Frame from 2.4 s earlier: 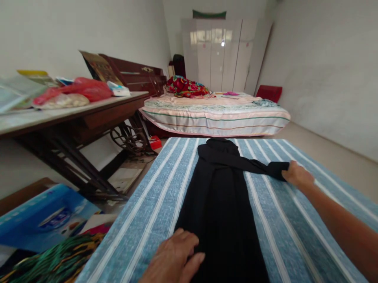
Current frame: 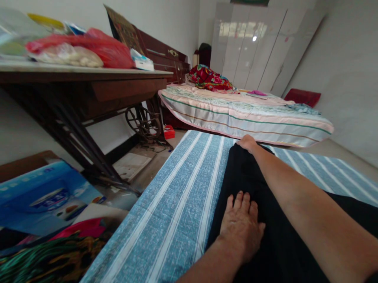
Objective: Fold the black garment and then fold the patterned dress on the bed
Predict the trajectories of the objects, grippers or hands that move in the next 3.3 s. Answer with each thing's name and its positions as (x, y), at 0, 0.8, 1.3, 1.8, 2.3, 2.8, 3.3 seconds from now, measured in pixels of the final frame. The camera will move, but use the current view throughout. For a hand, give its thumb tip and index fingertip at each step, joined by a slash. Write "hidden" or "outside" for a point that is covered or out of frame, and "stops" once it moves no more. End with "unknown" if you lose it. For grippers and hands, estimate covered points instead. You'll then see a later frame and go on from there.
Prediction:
black long-sleeved garment: (266, 211) (266, 210) (259, 207) (259, 208) (258, 208) (261, 208) (260, 202)
left hand: (267, 223)/(256, 203) (267, 223)/(256, 202) (266, 218)/(248, 194) (263, 219)/(247, 196) (263, 219)/(248, 195) (265, 222)/(247, 196) (253, 196)/(242, 184)
right hand: (236, 143)/(239, 142) (234, 138)/(237, 140) (231, 140)/(233, 141) (228, 140)/(230, 140) (233, 146)/(228, 142) (230, 144)/(230, 144) (267, 155)/(266, 157)

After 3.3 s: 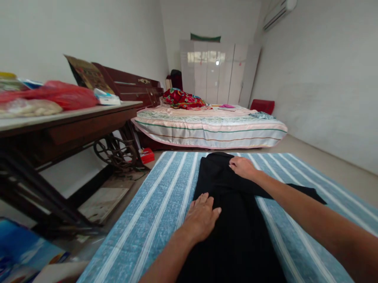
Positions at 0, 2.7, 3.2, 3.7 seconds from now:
black long-sleeved garment: (229, 211) (226, 218) (227, 216) (224, 215)
left hand: (218, 208)/(212, 198) (215, 167)/(211, 166) stops

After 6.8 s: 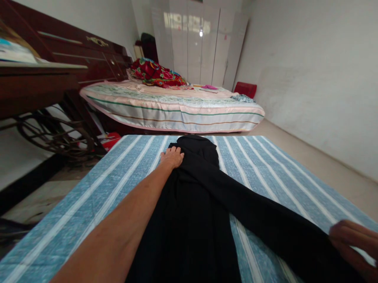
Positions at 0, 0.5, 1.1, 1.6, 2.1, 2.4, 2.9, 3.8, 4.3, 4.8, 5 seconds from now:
black long-sleeved garment: (192, 204) (194, 205) (193, 205) (189, 207) (189, 215) (189, 215) (191, 210) (191, 213) stops
left hand: (183, 153)/(181, 152) (184, 153)/(181, 152) (184, 153)/(180, 152) (181, 149)/(181, 149) (186, 184)/(187, 186) (183, 182)/(185, 184) (187, 181)/(188, 184) (183, 181)/(187, 182) (188, 186)/(195, 184) (196, 184)/(199, 186) (194, 184)/(197, 186)

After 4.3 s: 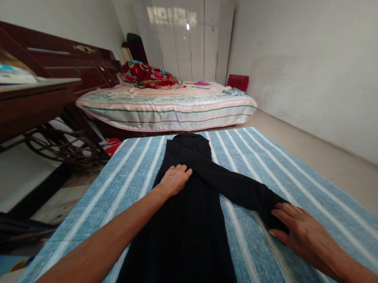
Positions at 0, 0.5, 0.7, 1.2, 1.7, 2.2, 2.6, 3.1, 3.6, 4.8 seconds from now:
black long-sleeved garment: (187, 198) (186, 198) (187, 197) (187, 199) (188, 207) (189, 210) (187, 204) (190, 206) (188, 206) (189, 214)
left hand: (184, 176)/(190, 175) (190, 175)/(193, 176) (189, 174)/(192, 177) (196, 178)/(194, 179) (205, 184)/(206, 186) (208, 186)/(209, 187) (199, 179)/(202, 181) (197, 187)/(199, 189) (196, 186)/(198, 190) (195, 195)/(198, 198)
right hand: (274, 227)/(270, 214) (284, 189)/(282, 198) (280, 186)/(284, 194) (278, 218)/(272, 206) (270, 211)/(278, 218) (271, 201)/(273, 211) (273, 189)/(277, 199) (283, 215)/(263, 206) (301, 191)/(294, 188) (304, 214)/(300, 205)

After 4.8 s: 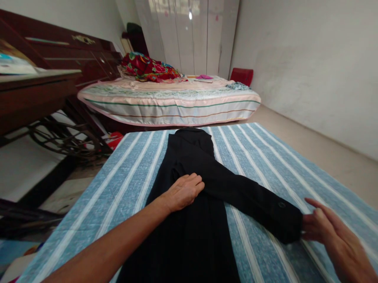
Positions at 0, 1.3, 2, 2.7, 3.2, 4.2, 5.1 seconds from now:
black long-sleeved garment: (190, 208) (190, 205) (190, 199) stops
left hand: (196, 190)/(199, 192) (193, 190)/(196, 187) (171, 176)/(173, 170) (177, 172)/(177, 172) (178, 170)/(176, 169) (175, 175)/(183, 169) (180, 177)/(191, 163)
right hand: (308, 210)/(302, 202) (246, 238)/(240, 224) (186, 174)/(186, 175) (182, 168)/(184, 172) (179, 177)/(181, 176) (235, 181)/(237, 177) (285, 210)/(285, 201)

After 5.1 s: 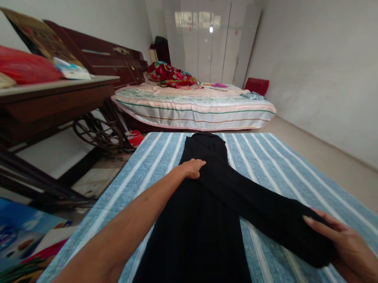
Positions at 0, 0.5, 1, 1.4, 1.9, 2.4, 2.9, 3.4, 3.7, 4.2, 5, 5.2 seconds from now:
black long-sleeved garment: (202, 197) (204, 203) (205, 204) (201, 200) (203, 190) (203, 191) (204, 210) stops
left hand: (196, 175)/(206, 163) (198, 176)/(204, 168) (199, 172)/(206, 160) (195, 165)/(199, 156) (197, 158)/(198, 148) (202, 154)/(204, 154) (221, 176)/(211, 162) (218, 200)/(212, 185) (199, 249)/(196, 220) (202, 281)/(196, 240) (204, 275)/(195, 235) (203, 273)/(195, 233)
right hand: (302, 218)/(301, 211) outside (198, 246)/(195, 240) outside/(167, 280) unknown

